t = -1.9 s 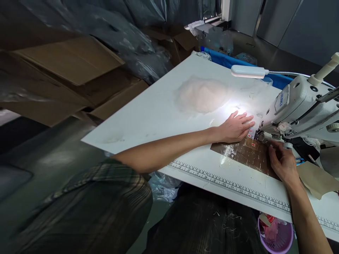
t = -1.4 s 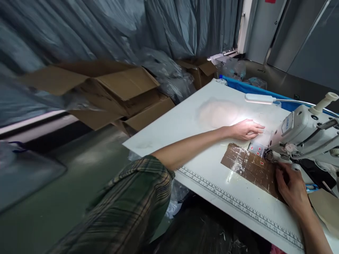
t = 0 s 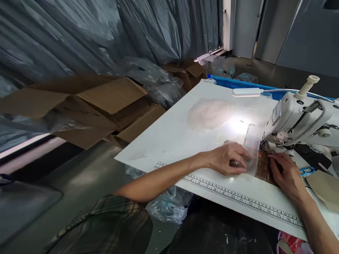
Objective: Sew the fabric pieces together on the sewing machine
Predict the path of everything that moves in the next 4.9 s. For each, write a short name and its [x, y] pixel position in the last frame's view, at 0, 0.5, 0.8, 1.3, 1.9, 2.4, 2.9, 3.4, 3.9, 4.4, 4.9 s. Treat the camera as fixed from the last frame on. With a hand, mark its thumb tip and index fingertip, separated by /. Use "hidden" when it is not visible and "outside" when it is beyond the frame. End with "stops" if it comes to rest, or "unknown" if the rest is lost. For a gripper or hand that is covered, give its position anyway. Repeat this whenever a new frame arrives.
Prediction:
sheer pale pink fabric piece: [249, 159] [248, 159] [249, 162] [263, 186] [252, 156] [251, 164] [245, 158] [250, 157] [252, 159] [250, 158] [250, 150]
left hand: [245, 167]/[244, 168] [220, 119]/[224, 111] [246, 150]/[242, 146] [261, 182]/[263, 182] [230, 138]/[237, 134] [250, 154]/[248, 155] [255, 149]/[249, 144] [246, 160]/[242, 157] [250, 168]/[245, 166] [253, 168]/[248, 161] [252, 144]/[254, 139]
right hand: [270, 160]/[265, 156] [256, 182]/[254, 187] [269, 166]/[267, 179] [275, 191]/[253, 163] [271, 157]/[273, 157] [268, 160]/[264, 158] [256, 173]/[246, 165] [264, 173]/[253, 168] [269, 167]/[260, 166] [260, 170]/[250, 162] [259, 164]/[252, 153]

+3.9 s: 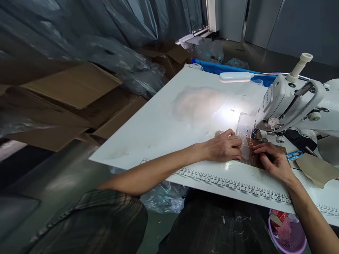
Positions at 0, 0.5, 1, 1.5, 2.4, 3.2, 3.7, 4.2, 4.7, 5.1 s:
sheer pale pink fabric piece: [244, 148] [242, 147] [241, 139] [246, 146] [245, 148] [244, 148] stops
left hand: [242, 157]/[237, 155] [245, 156]/[241, 150] [244, 133]/[246, 129] [242, 153]/[242, 153] [243, 150]/[243, 152] [243, 151]/[243, 150] [244, 154]/[244, 140] [243, 152]/[243, 141] [246, 153]/[247, 138] [246, 147]/[246, 139]
right hand: [260, 154]/[252, 154] [252, 158]/[242, 151] [250, 152]/[243, 142] [255, 148]/[248, 137] [256, 149]/[248, 142] [255, 156]/[245, 149] stops

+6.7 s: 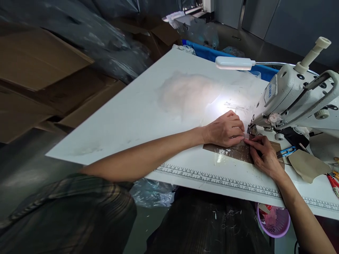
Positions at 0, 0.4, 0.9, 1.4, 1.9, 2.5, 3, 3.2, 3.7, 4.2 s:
sheer pale pink fabric piece: [240, 142] [240, 148] [240, 148] [241, 148] [241, 146] [241, 142] [241, 140] [241, 140] [241, 136] [241, 135]
left hand: [243, 138]/[241, 136] [239, 146]/[241, 146] [239, 147]/[240, 147] [240, 147]/[240, 147] [239, 148]/[242, 147] [237, 147]/[241, 145] [239, 147]/[241, 140] [240, 147]/[240, 137] [241, 146]/[243, 131] [242, 145]/[243, 130]
right hand: [251, 147]/[243, 141] [251, 147]/[243, 141] [251, 147]/[243, 141] [252, 147]/[243, 141] [252, 147]/[243, 141] [250, 145]/[244, 138] [249, 143]/[246, 135] [250, 143]/[245, 135] [259, 138]/[254, 135] [260, 142]/[258, 138]

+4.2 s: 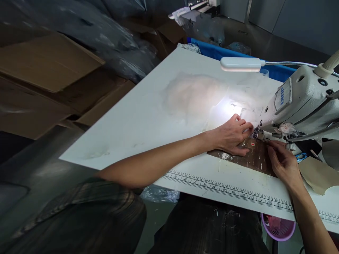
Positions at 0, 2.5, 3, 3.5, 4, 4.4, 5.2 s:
sheer pale pink fabric piece: hidden [240, 152] [243, 151] [234, 142] [246, 150] stops
left hand: [248, 150]/[250, 134] [238, 173]/[238, 169] [241, 141]/[238, 141] unknown

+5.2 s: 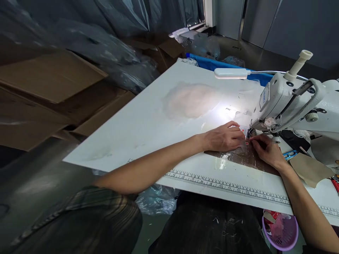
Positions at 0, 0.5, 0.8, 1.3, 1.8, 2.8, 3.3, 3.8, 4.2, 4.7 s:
left hand: [242, 143]/[240, 145] [242, 142]/[242, 145] [242, 143]/[240, 145] [242, 142]/[241, 147] [241, 144]/[238, 148] [240, 144]/[239, 148] [240, 144]/[238, 147] [240, 137]/[238, 138] [240, 139]/[239, 139] [242, 144]/[242, 137]
right hand: [254, 141]/[248, 140] [251, 143]/[244, 138] [247, 144]/[242, 137] [250, 145]/[243, 140] [248, 147]/[243, 140] [252, 146]/[243, 140] [251, 152]/[241, 147] stops

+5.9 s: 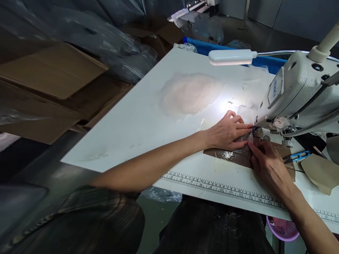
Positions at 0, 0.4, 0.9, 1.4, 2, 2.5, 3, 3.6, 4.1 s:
sheer pale pink fabric piece: [243, 140] [243, 139] [244, 141] [246, 151] [246, 150] [245, 146] [247, 143] [246, 139] [248, 135]
left hand: [248, 141]/[252, 133] [248, 141]/[251, 135] [249, 140]/[251, 131] [246, 148]/[245, 149] [244, 151]/[243, 151] [243, 149]/[244, 145] [245, 147]/[246, 140] [249, 147]/[247, 133] [249, 144]/[256, 126]
right hand: [255, 153]/[248, 144] [255, 152]/[248, 143] [255, 149]/[249, 143] [255, 148]/[249, 141] [255, 149]/[249, 141] [257, 147]/[250, 137] [255, 145]/[251, 137] [271, 133]/[264, 139] unknown

